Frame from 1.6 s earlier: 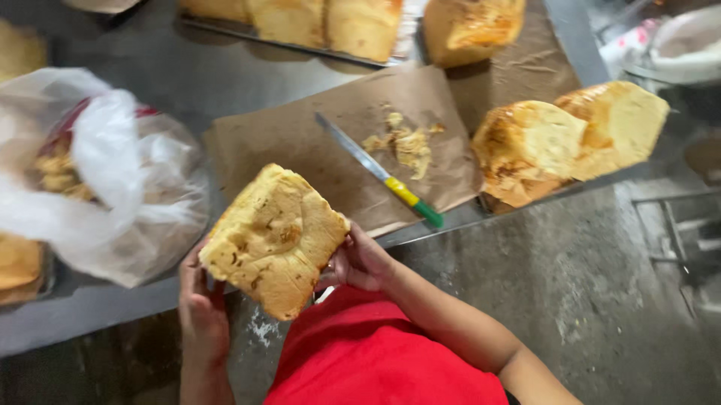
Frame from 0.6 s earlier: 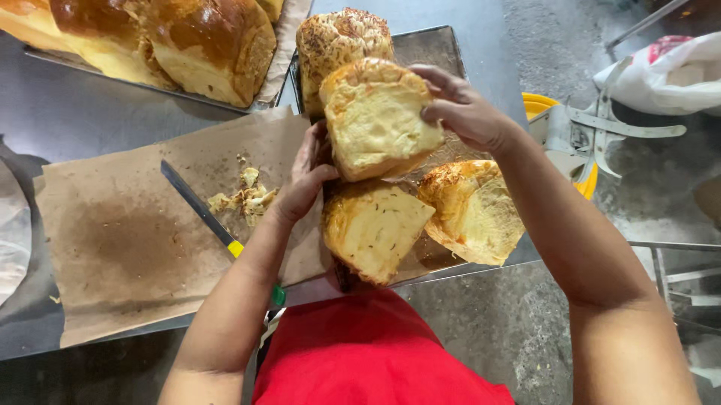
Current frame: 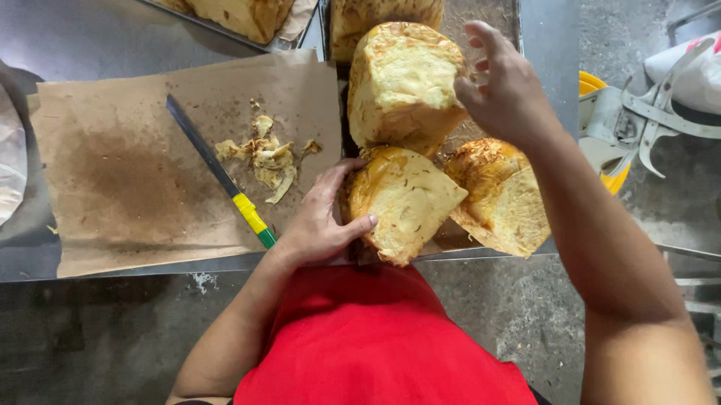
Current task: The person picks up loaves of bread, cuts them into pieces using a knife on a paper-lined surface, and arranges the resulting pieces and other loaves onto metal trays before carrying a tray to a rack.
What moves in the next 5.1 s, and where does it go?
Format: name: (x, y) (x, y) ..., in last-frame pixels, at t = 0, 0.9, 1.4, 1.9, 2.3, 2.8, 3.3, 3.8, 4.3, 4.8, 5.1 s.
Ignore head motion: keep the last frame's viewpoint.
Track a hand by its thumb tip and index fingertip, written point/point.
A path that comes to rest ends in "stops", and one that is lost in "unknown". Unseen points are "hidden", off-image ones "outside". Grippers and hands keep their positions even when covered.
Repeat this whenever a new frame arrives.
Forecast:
bread loaf with pale cut side: (406, 85) (406, 85) (395, 115) (393, 122) (384, 121) (407, 111) (387, 126) stops
bread loaf with seeded crust: (403, 204) (401, 236) (413, 243) (415, 238) (415, 238) (415, 238) (415, 238) (415, 238) (394, 257) (383, 248) (382, 236)
left hand: (372, 221)/(358, 164) (356, 233)/(350, 187) (379, 262)/(383, 208) (358, 169)/(349, 133) (347, 148)/(333, 132) (359, 93)/(354, 73) (360, 271)/(342, 196) (361, 245)/(352, 194) (345, 273)/(344, 210) (329, 250)/(340, 197) (329, 246)/(334, 189)
right hand: (457, 88)/(461, 40) (410, 257)/(424, 204) (420, 111)/(435, 72) (425, 133)/(428, 92) (419, 124)/(420, 83) (442, 110)/(454, 80) (464, 261)/(456, 205) (471, 281)/(475, 268) (444, 279)/(407, 258) (427, 351)/(438, 323) (425, 269)/(438, 264)

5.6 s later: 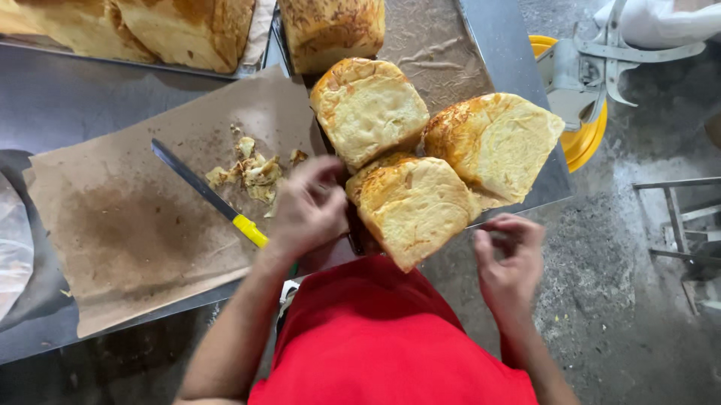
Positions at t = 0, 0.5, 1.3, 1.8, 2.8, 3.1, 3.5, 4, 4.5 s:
bread loaf with pale cut side: (368, 111) (399, 79) (362, 120) (362, 120) (362, 120) (378, 109) (382, 105) (375, 117) (368, 120)
bread loaf with seeded crust: (412, 209) (405, 191) (398, 217) (400, 229) (407, 213) stops
bread loaf with orange crust: (493, 145) (493, 145) (493, 145) (493, 145) (486, 154) (486, 161) stops
left hand: (346, 194)/(337, 157) (406, 87)/outside (370, 256)/(349, 183) (371, 271)/(351, 184) (317, 181)/(309, 161) (360, 152)/(331, 116) (370, 147)/(343, 100) (345, 137)/(325, 106) (301, 61)/(297, 52)
right hand: (469, 234)/(494, 215) (392, 228)/(428, 150) (416, 243)/(442, 213) (492, 219)/(511, 179) (490, 173)/(512, 115) (427, 144)/(425, 82) (432, 139)/(430, 98) (428, 137)/(410, 80) (419, 70)/(418, 20)

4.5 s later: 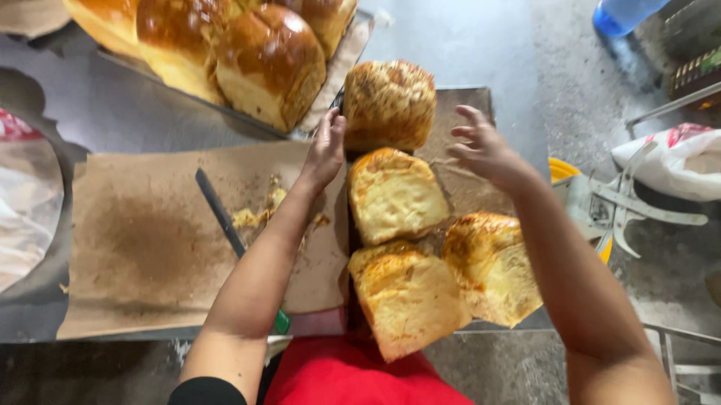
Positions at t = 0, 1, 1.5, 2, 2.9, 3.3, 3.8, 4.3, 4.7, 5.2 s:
bread loaf with speckled topping: (388, 105) (229, 97) (202, 222) (137, 237) (137, 240) (136, 239) (134, 235) (126, 238) (144, 223) (151, 217)
knife with yellow and green handle: (231, 234) (231, 234) (231, 234) (230, 207) (202, 235) (214, 237) (234, 211) (200, 128) (216, 240) (187, 259)
left hand: (342, 119)/(340, 108) (152, 129)/(177, 90) (140, 257)/(157, 238) (88, 221)/(97, 194) (101, 224)/(105, 202) (97, 225)/(102, 203) (99, 229)/(103, 208) (116, 294)/(67, 213) (145, 263)/(86, 192) (154, 263)/(90, 194)
right hand: (444, 154)/(453, 111) (280, 133)/(235, 62) (198, 266)/(167, 232) (265, 258)/(276, 237) (244, 270)/(254, 245) (253, 270)/(262, 245) (274, 253)/(288, 233) (207, 176)/(217, 177) (227, 248)/(245, 236) (233, 302)/(249, 282)

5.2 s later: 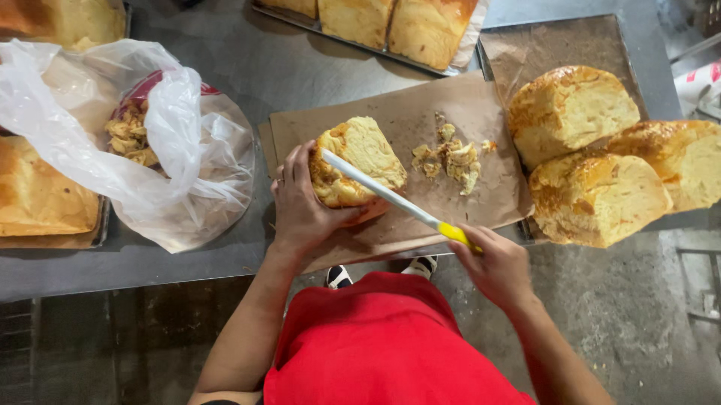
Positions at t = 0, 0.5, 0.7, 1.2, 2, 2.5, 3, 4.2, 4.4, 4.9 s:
bread loaf with speckled topping: (356, 166) (355, 167) (353, 171) (356, 173) (355, 173) (351, 182) (342, 171) (351, 201) stops
knife with yellow and green handle: (403, 204) (389, 202) (430, 212) (433, 199) (439, 124) (467, 168) (413, 91) (409, 178) (423, 178) (400, 133)
left hand: (364, 211)/(308, 142) (360, 213)/(310, 147) (359, 215)/(308, 149) (356, 216)/(308, 151) (363, 219)/(309, 152) (337, 242)/(292, 159) (315, 209)/(283, 144) (337, 196)/(333, 161) (337, 196)/(333, 162) (335, 213)/(324, 159)
right hand: (448, 242)/(456, 224) (442, 242)/(451, 226) (463, 244)/(472, 228) (458, 236)/(463, 223) (392, 212)/(400, 200) (451, 187)/(455, 175) (401, 174)/(393, 169) (457, 220)/(464, 201) (462, 222)/(469, 204) (415, 193)/(422, 174)

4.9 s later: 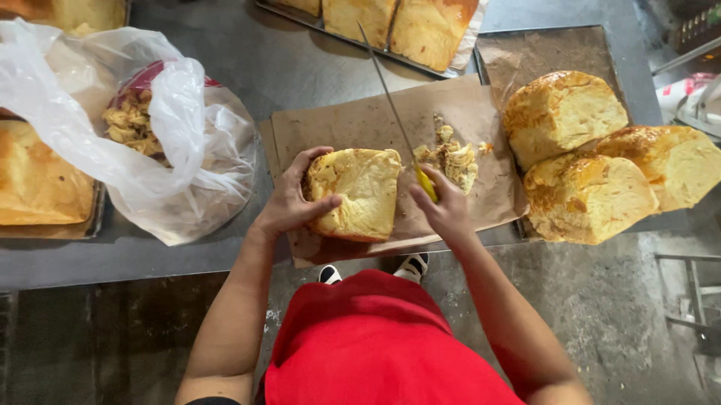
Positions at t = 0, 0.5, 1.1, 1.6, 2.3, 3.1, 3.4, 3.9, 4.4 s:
bread loaf with speckled topping: (354, 194) (338, 194) (348, 185) stops
knife with yellow and green handle: (401, 129) (452, 56) (442, 200) (438, 202) (443, 203) (437, 203) (491, 188) (473, 236) (464, 221)
left hand: (338, 203)/(328, 150) (342, 241)/(287, 169) (357, 227)/(302, 165) stops
right hand: (415, 187)/(421, 170) (418, 127)/(417, 125) (501, 225)/(498, 208) (496, 223)/(494, 209) (499, 229)/(498, 215) (493, 226)/(490, 213) (501, 203)/(495, 193) (533, 252)/(532, 242) (533, 232)/(527, 237)

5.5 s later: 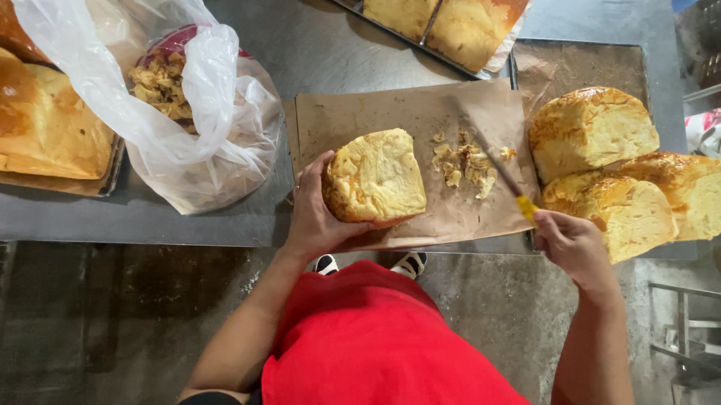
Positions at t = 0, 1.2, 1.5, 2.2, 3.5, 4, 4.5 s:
bread loaf with speckled topping: (374, 178) (372, 179) (374, 177) (374, 177) (365, 185) (351, 198) outside
knife with yellow and green handle: (499, 166) (451, 214) (378, 205) (433, 222) (438, 175) stops
left hand: (374, 224)/(329, 154) (372, 225)/(325, 158) (374, 223)/(333, 162) (374, 219)/(336, 165) (357, 231)/(303, 177) (339, 261)/(311, 227) (659, 114)/(642, 17)
right hand: (534, 226)/(521, 231) (462, 231)/(467, 217) (430, 253)/(436, 234) (463, 256)/(470, 239) (454, 174)/(456, 158) (362, 170)/(356, 146) outside

